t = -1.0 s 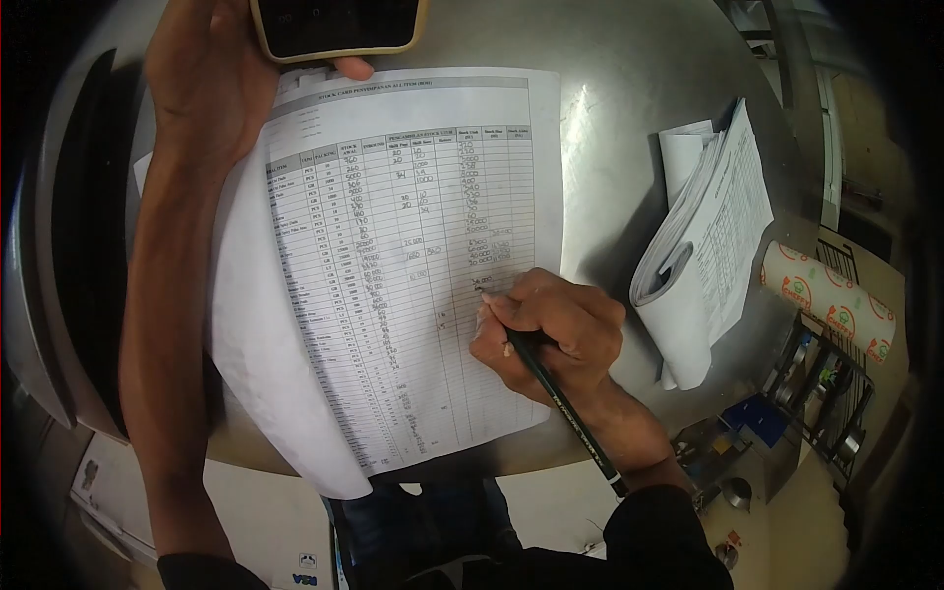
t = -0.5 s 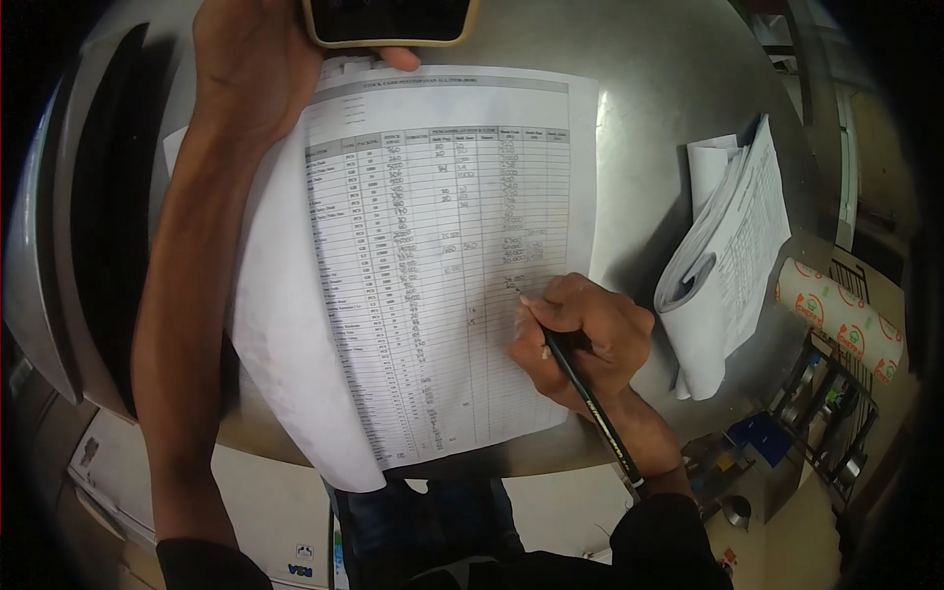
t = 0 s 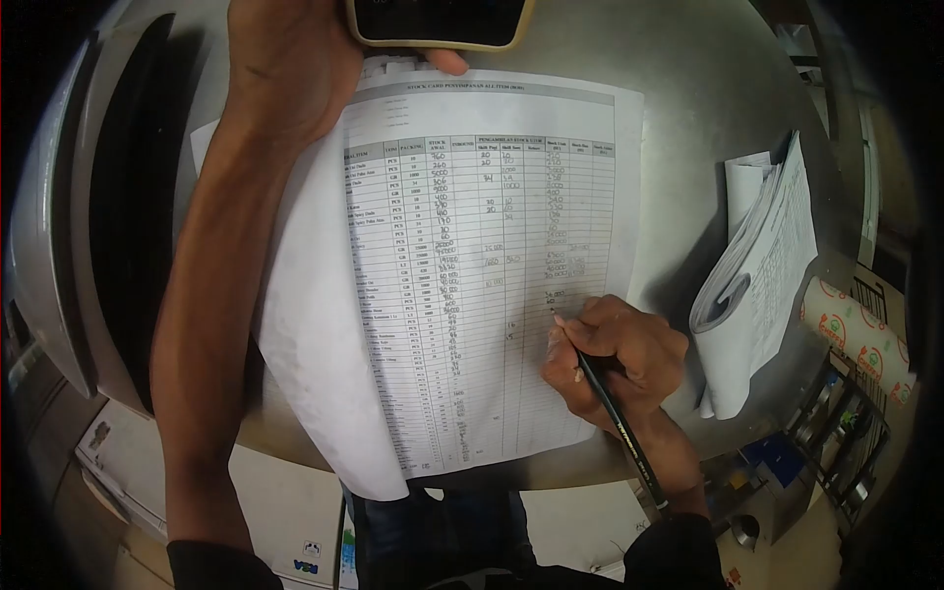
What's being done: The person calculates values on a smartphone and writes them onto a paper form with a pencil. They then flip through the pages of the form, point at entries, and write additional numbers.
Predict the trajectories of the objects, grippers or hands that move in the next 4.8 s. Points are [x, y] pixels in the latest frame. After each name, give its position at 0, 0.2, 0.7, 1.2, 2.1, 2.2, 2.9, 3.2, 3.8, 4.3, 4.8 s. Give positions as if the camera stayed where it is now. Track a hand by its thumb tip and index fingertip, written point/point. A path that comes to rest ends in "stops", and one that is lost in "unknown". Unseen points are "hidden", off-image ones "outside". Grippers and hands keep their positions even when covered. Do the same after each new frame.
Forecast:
smartphone in yellow case: [440, 19] [439, 17] [441, 1] outside [316, 9] stops
dark green pencil: [611, 409] [612, 407] [629, 404] [385, 486] [393, 500] [395, 499] [504, 516] [563, 521] [620, 490] [597, 474] [551, 589]
stapled stock card form: [465, 280] [465, 280] [465, 280] [465, 280] [433, 280] [435, 281] [414, 288] [449, 308] [422, 284] [431, 282] [437, 282]
right hand: [553, 326]/[588, 346] [554, 325]/[589, 348] [549, 336]/[570, 315] [327, 462]/[387, 419] [366, 442]/[388, 445] [368, 442]/[392, 444] [449, 486]/[485, 465] [533, 522]/[551, 439] [544, 547]/[653, 392] [576, 411]/[623, 384] outside/[427, 559]

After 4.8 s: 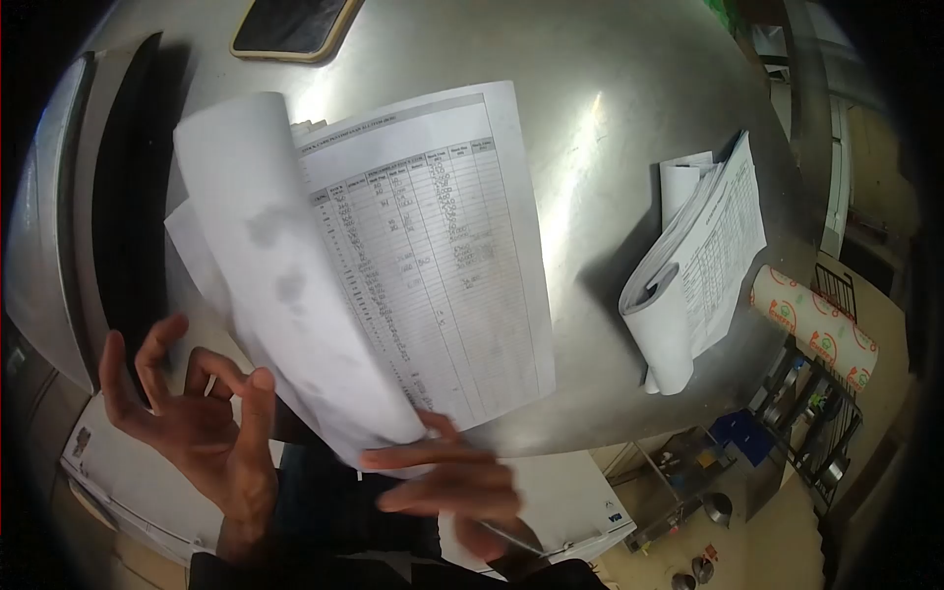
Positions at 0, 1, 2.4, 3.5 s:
dark green pencil: [499, 531] [540, 381] [517, 375] [531, 381]
left hand: [254, 383]/[118, 328] [350, 314]/[345, 273] [336, 317]/[327, 291] [348, 323]/[338, 302]
right hand: [485, 571]/[395, 507] [473, 317]/[492, 317] [466, 312]/[483, 305] [471, 317]/[493, 323]

